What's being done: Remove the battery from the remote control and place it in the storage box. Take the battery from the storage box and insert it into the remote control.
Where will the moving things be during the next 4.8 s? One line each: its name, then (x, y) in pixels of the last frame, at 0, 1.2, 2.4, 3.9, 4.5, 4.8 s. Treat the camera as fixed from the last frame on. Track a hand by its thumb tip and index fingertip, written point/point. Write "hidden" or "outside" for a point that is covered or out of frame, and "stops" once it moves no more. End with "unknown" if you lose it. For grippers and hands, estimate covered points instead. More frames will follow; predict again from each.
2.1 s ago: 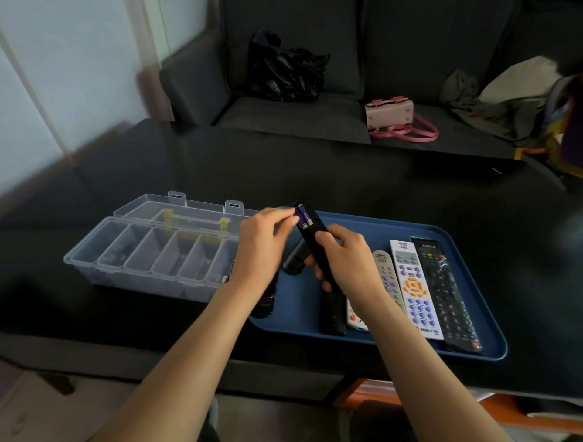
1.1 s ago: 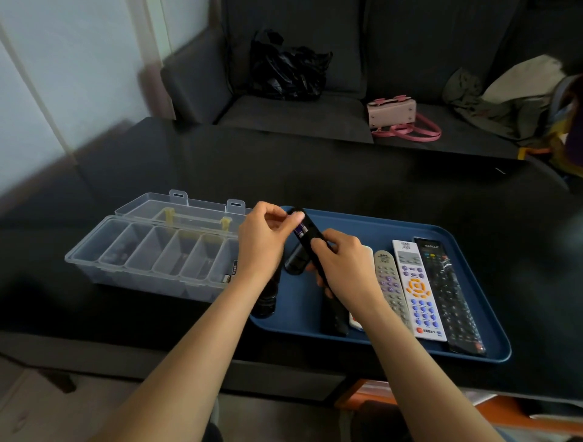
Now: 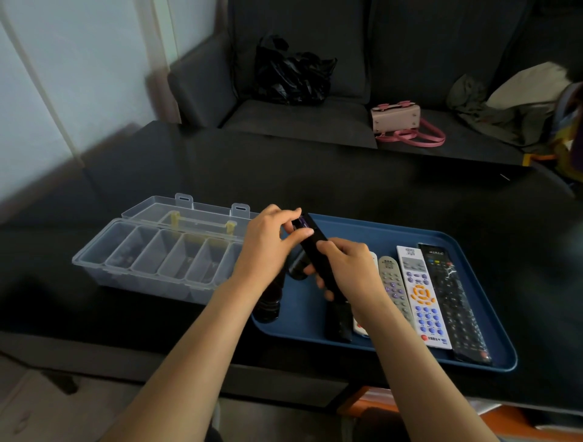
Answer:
black remote control: (320, 255) (318, 250) (168, 225) (270, 240) (262, 244) (259, 254)
purple battery: (302, 223) hidden (124, 233) (115, 249) stops
left hand: (310, 224)/(301, 202) (309, 224)/(303, 212) (109, 228)/(112, 226) (220, 266)/(245, 264) (233, 262)/(240, 273) (245, 273)/(243, 273)
right hand: (318, 243)/(306, 251) (319, 239)/(306, 252) (168, 212)/(151, 221) (271, 226)/(259, 232) (264, 231)/(251, 238) (253, 243)/(244, 247)

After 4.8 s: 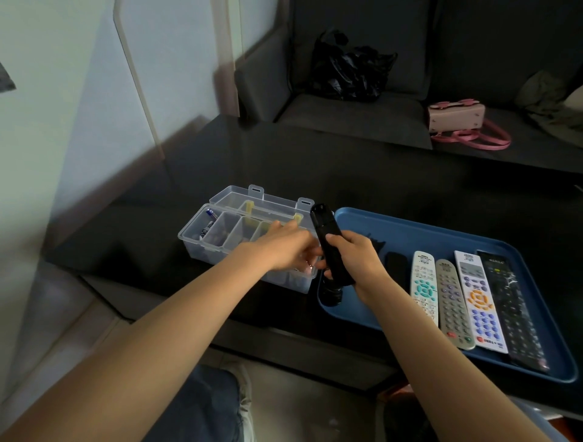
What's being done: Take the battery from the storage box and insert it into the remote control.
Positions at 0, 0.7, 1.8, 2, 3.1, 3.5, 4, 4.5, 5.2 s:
black remote control: (332, 245) (343, 232) (344, 234) (345, 234) (346, 236) (352, 235) (360, 237) (365, 241) (371, 241)
purple battery: (311, 264) (321, 232) (318, 212) (321, 211) (329, 210) (338, 211) (348, 209) (354, 213) hidden
purple battery: hidden (318, 236) hidden hidden hidden hidden (327, 203) (349, 209) hidden
left hand: (315, 261)/(313, 260) (314, 224)/(316, 220) (319, 194)/(325, 195) (321, 193)/(324, 194) (317, 200)/(320, 198) (327, 218)/(332, 197) (336, 198)/(328, 184) (342, 202)/(362, 194) (355, 219)/(364, 200)
right hand: (327, 235)/(318, 238) (328, 227)/(329, 224) (338, 224)/(332, 225) (346, 221)/(332, 227) (348, 223)/(334, 226) (353, 221)/(340, 228) (363, 222)/(351, 227) (366, 224)/(354, 230) (372, 226)/(362, 232)

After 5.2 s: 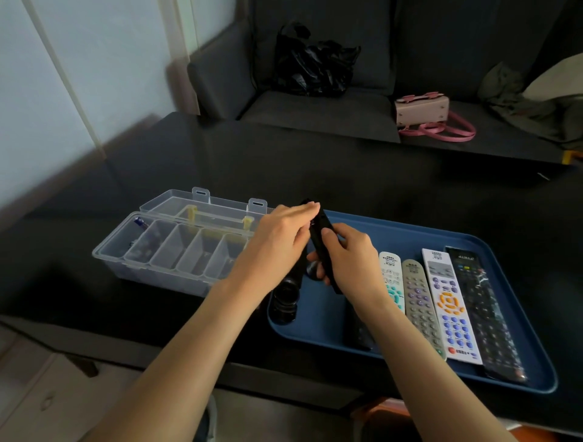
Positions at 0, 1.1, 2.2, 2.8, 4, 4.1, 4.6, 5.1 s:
black remote control: (324, 246) (332, 250) (369, 250) (333, 249) (336, 250) (338, 250) (338, 247) (333, 247)
black battery cover: (312, 271) (312, 271) (321, 215) (300, 201) (320, 217) (321, 218) (322, 226) (316, 225)
purple battery: hidden (315, 212) (362, 215) hidden hidden hidden hidden hidden
purple battery: hidden (307, 214) (355, 217) hidden hidden hidden hidden hidden
left hand: (305, 221)/(315, 199) (324, 217)/(316, 198) (312, 209)/(329, 222) (314, 205)/(319, 215) (337, 219)/(334, 233) (339, 221)/(336, 237) (303, 199)/(301, 204) (309, 199)/(303, 194)
right hand: (324, 228)/(313, 237) (335, 233)/(318, 239) (373, 232)/(360, 233) (332, 237)/(318, 221) (342, 237)/(319, 223) (343, 234)/(319, 231) (339, 237)/(322, 232) (339, 231)/(320, 237)

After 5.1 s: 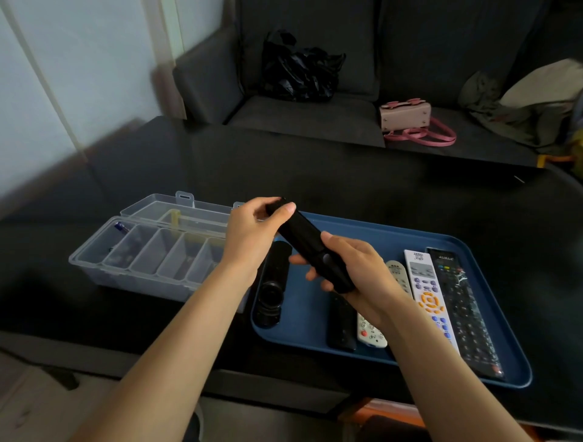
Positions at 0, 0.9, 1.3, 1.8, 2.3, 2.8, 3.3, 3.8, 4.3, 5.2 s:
black remote control: (315, 249) (326, 249) (354, 268) (350, 276) (352, 276) (346, 267) (338, 261) stops
black battery cover: (297, 227) (292, 229) (314, 241) (307, 309) (310, 313) (305, 259) (312, 229) (315, 232) (314, 233) (322, 237)
purple battery: hidden (310, 223) (315, 238) (321, 255) (328, 250) (325, 237) hidden hidden hidden hidden
purple battery: hidden (307, 227) (311, 241) (317, 259) (323, 255) (319, 240) hidden hidden hidden hidden
left hand: (291, 201)/(286, 197) (297, 230)/(284, 195) (305, 249)/(328, 214) (312, 260)/(324, 231) (321, 289)/(300, 272) (293, 234)/(289, 238) (317, 225)/(321, 232) (314, 215)/(300, 205) (313, 221)/(305, 207) (329, 231)/(309, 216)
right hand: (321, 232)/(302, 239) (331, 238)/(318, 238) (363, 223)/(337, 254) (352, 239)/(336, 264) (355, 244)/(343, 267) (337, 248)/(335, 254) (323, 263)/(326, 233) (336, 241)/(327, 239) (359, 224)/(324, 239) (348, 246)/(324, 237)

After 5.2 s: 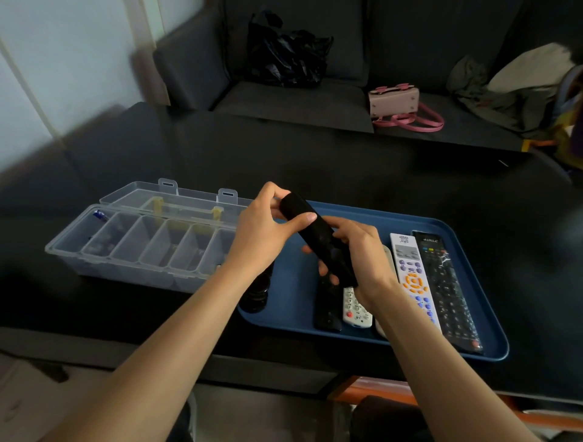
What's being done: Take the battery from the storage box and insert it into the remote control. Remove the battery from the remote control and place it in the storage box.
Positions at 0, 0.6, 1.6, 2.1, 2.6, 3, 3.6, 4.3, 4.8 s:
black remote control: (322, 241) (323, 237) (311, 266) (288, 259) (290, 303) stops
slim black remote control: (258, 289) (258, 289) (258, 289) (258, 289) (226, 288) (230, 272) (235, 232) (246, 229) (252, 239)
black battery cover: hidden hidden hidden hidden hidden hidden (242, 221) (249, 218) (260, 216)
left hand: (313, 214)/(293, 200) (313, 213)/(293, 190) (261, 236)/(269, 212) (265, 282)/(265, 252) (246, 250)/(248, 209) (242, 235)/(242, 207) (253, 205)/(249, 205) (265, 214)/(264, 201) (274, 216)/(259, 192)
right hand: (333, 229)/(309, 221) (337, 217)/(312, 219) (301, 236)/(311, 207) (288, 267)/(303, 258) (252, 271)/(271, 252) (261, 252)/(268, 252) (299, 211)/(291, 223) (288, 230)/(305, 231) (278, 239)/(280, 243)

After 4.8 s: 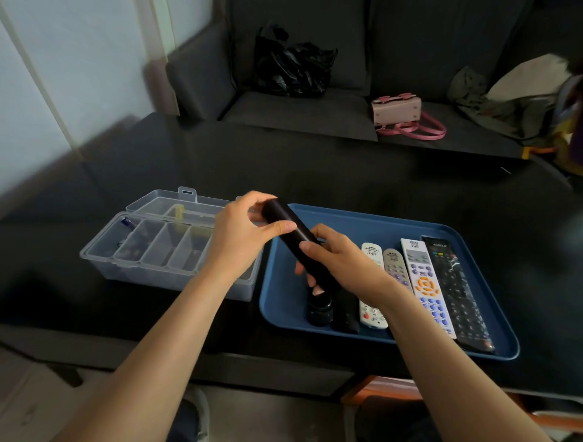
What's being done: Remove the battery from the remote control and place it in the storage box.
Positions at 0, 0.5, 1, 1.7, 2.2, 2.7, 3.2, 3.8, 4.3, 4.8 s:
slim black remote control: (302, 243) (300, 240) (307, 242) (304, 241) (327, 248) (331, 250) (316, 251) (314, 250) (312, 250) (310, 249)
black battery cover: (285, 222) (286, 216) (290, 222) (288, 219) (286, 210) (301, 267) (293, 268) stops
left hand: (296, 223)/(281, 200) (287, 215)/(279, 189) (295, 221)/(284, 203) (292, 208)/(285, 200) (286, 199)/(276, 198) (302, 279)/(301, 255) (305, 219)/(293, 194) (292, 210)/(289, 206) (282, 208)/(284, 208) (301, 208)/(286, 206)
right hand: (299, 244)/(301, 248) (300, 247)/(294, 243) (304, 238)/(305, 243) (300, 232)/(299, 254) (326, 225)/(307, 244) (329, 235)/(315, 241) (313, 237)/(303, 230) (313, 236)/(299, 223) stops

